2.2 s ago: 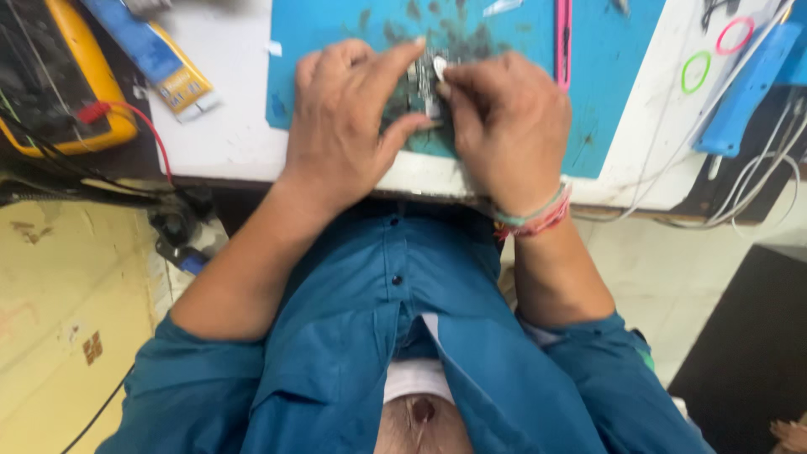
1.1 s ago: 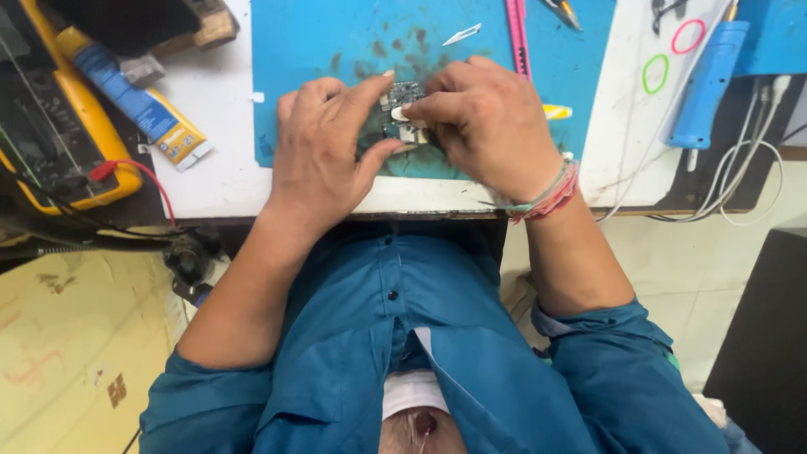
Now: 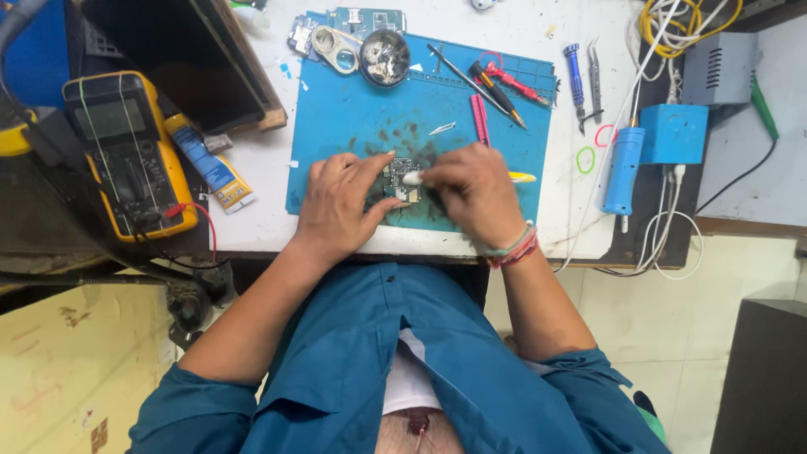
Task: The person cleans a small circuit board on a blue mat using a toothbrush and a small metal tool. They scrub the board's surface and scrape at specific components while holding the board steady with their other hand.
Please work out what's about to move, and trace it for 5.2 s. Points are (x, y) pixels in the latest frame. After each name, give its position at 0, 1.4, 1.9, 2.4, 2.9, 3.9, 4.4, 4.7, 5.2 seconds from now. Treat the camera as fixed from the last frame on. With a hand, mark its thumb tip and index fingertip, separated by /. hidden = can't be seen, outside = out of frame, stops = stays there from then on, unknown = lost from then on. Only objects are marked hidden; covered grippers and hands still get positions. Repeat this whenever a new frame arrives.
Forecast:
white and yellow toothbrush: (468, 178) (453, 182) (456, 182) (459, 181) (455, 178) (446, 185) (440, 187) (440, 195) (442, 187)
left hand: (400, 205)/(390, 154) (405, 206)/(398, 152) (405, 208)/(397, 154) (404, 209)/(395, 152) (401, 210)/(391, 150) (402, 205)/(381, 139) (401, 204)/(380, 139) (400, 203)/(380, 141) (406, 202)/(387, 145)
right hand: (436, 191)/(421, 181) (424, 179)/(417, 172) (424, 181)/(418, 175) (427, 177)/(418, 170) (425, 177)/(415, 170) (415, 175)/(411, 171) (410, 176)/(408, 171) (414, 187)/(409, 180) (418, 176)/(415, 170)

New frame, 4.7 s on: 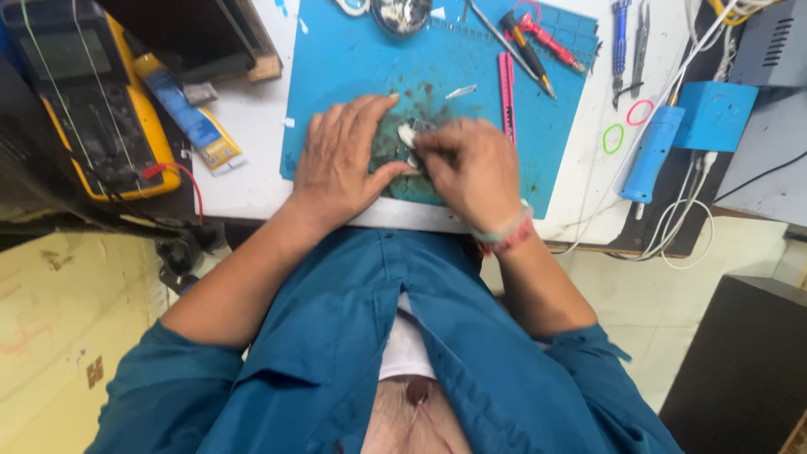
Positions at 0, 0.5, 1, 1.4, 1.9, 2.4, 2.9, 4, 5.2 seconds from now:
white and yellow toothbrush: (454, 169) (457, 160) (456, 163) (473, 174) (467, 186) (457, 183) (467, 196) (458, 173) (451, 165)
small circuit board: (410, 146) (412, 142) (411, 148) (416, 152) (422, 141) (417, 131) (408, 142) (404, 147) (401, 146)
left hand: (408, 175)/(390, 101) (415, 175)/(397, 107) (407, 181)/(404, 157) (408, 174)/(407, 152) (412, 164)/(407, 139) (407, 169)/(403, 144) (408, 177)/(393, 133) (410, 181)/(397, 130) (407, 185)/(400, 133)
right hand: (425, 158)/(420, 149) (430, 145)/(428, 139) (431, 142)/(430, 136) (440, 146)/(436, 137) (433, 152)/(428, 143) (429, 168)/(423, 159) (445, 169)/(450, 151) (425, 154)/(427, 145) (422, 155)/(419, 145)

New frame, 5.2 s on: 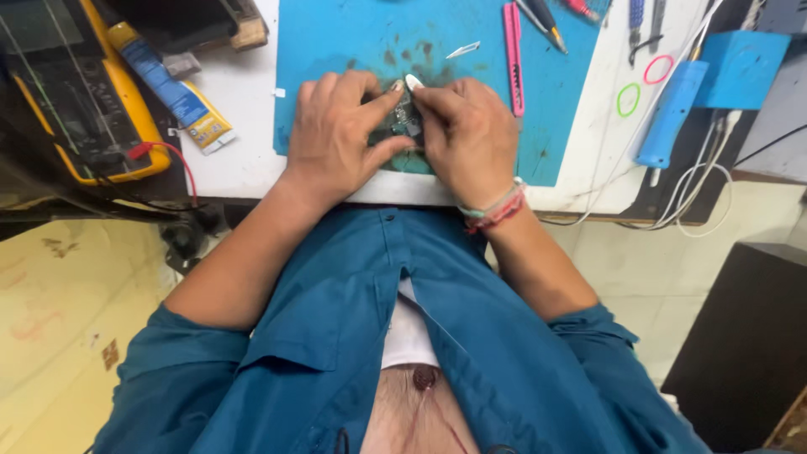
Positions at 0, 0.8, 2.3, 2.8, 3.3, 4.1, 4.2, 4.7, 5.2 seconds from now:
white and yellow toothbrush: (456, 131) (457, 126) (461, 152) (464, 146) (473, 143) (472, 149) (469, 139) (473, 148) (470, 142)
small circuit board: (401, 112) (402, 110) (403, 130) (407, 123) (411, 109) (412, 100) (411, 107) stops
left hand: (409, 155)/(399, 98) (412, 146)/(402, 88) (415, 162)/(405, 104) (416, 151)/(409, 90) (420, 131)/(406, 62) (418, 136)/(404, 71) (414, 139)/(400, 73) (414, 133)/(397, 67) (413, 147)/(397, 84)
right hand: (424, 122)/(421, 110) (424, 120)/(418, 107) (429, 141)/(425, 131) (428, 119)/(424, 107) (432, 106)/(427, 93) (429, 121)/(424, 105) (433, 112)/(432, 103) (434, 108)/(432, 99) (433, 124)/(431, 115)

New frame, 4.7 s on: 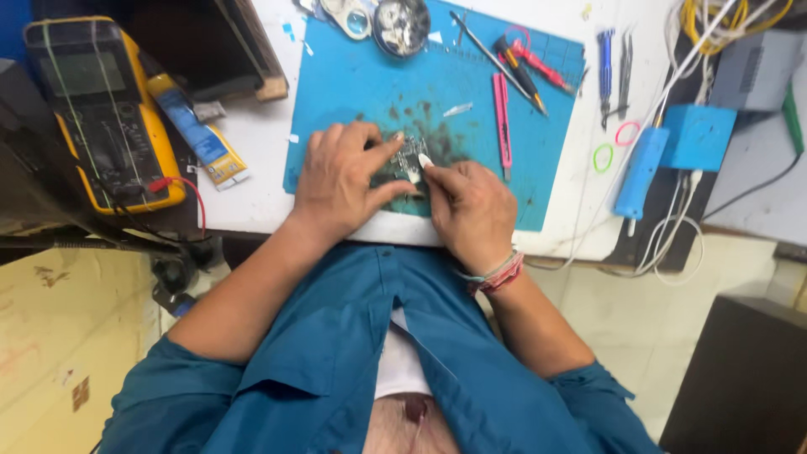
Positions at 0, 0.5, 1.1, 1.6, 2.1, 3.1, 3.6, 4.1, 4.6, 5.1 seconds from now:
white and yellow toothbrush: (463, 202) (461, 196) (459, 202) (453, 189) (457, 205) (456, 192) (478, 218) (461, 196) (455, 173) (455, 186)
left hand: (411, 187)/(398, 131) (409, 198)/(396, 144) (412, 191)/(401, 136) (410, 196)/(400, 144) (410, 192)/(401, 139) (408, 199)/(397, 147) (408, 202)/(410, 150) (409, 195)/(401, 152) (409, 193)/(386, 145) (408, 195)/(390, 141)
right hand: (429, 166)/(427, 158) (428, 179)/(426, 171) (422, 180)/(417, 168) (421, 176)/(419, 168) (423, 175)/(419, 167) (422, 176)/(420, 166) (440, 201)/(449, 186) (447, 197)/(447, 184) (444, 176)/(443, 168) (446, 187)/(449, 180)

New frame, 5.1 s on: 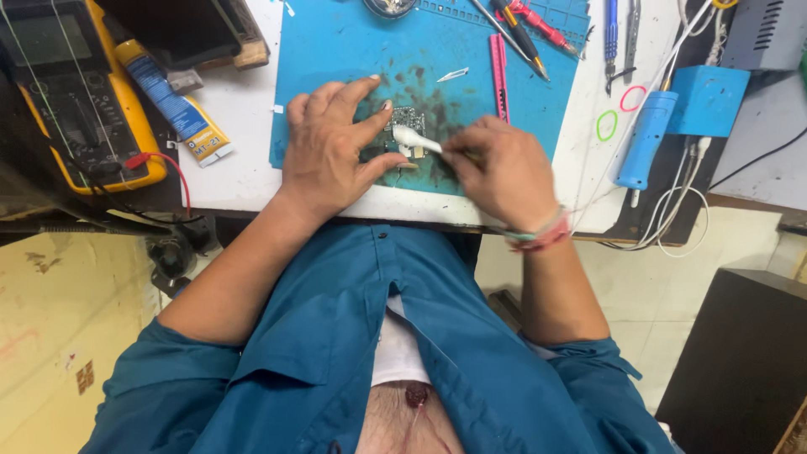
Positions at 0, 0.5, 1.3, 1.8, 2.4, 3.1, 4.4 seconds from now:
white and yellow toothbrush: (459, 155) (480, 151) (486, 133) (494, 127) (472, 127) (486, 121) (497, 130)
left hand: (409, 166)/(389, 106) (421, 165)/(399, 108) (410, 170)/(413, 115) (410, 169)/(413, 114) (407, 172)/(413, 117) (413, 172)/(419, 116) (416, 173)/(422, 115)
right hand: (449, 156)/(452, 149) (467, 150)/(475, 144) (471, 138)/(512, 134) (473, 135)/(517, 132) (461, 132)/(505, 122) (464, 133)/(507, 119) (472, 144)/(513, 133)

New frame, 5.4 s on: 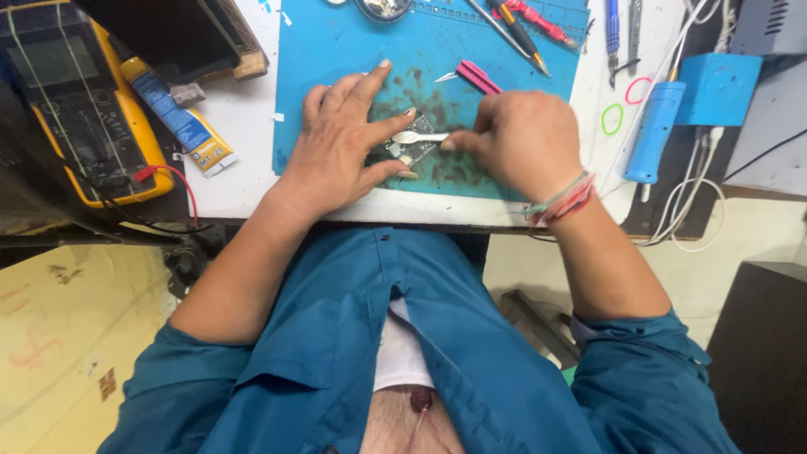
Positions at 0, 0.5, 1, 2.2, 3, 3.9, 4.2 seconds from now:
white and yellow toothbrush: (463, 137) (485, 113) (525, 66) (529, 76) stops
small metal scalpel blade: (446, 77) (446, 77) (446, 77) (446, 81) (443, 94) (425, 120) (401, 176)
left hand: (404, 172)/(411, 117) (405, 173)/(408, 117) (406, 174)/(400, 114) (379, 163)/(392, 109) (392, 165)/(395, 111) (399, 158)/(388, 119) (389, 172)/(377, 165)
right hand: (447, 134)/(488, 119) (460, 127)/(505, 119) (542, 81)/(552, 75) (450, 92)/(462, 85) (453, 101)/(453, 92) (427, 134)/(431, 120) (395, 182)/(402, 181)

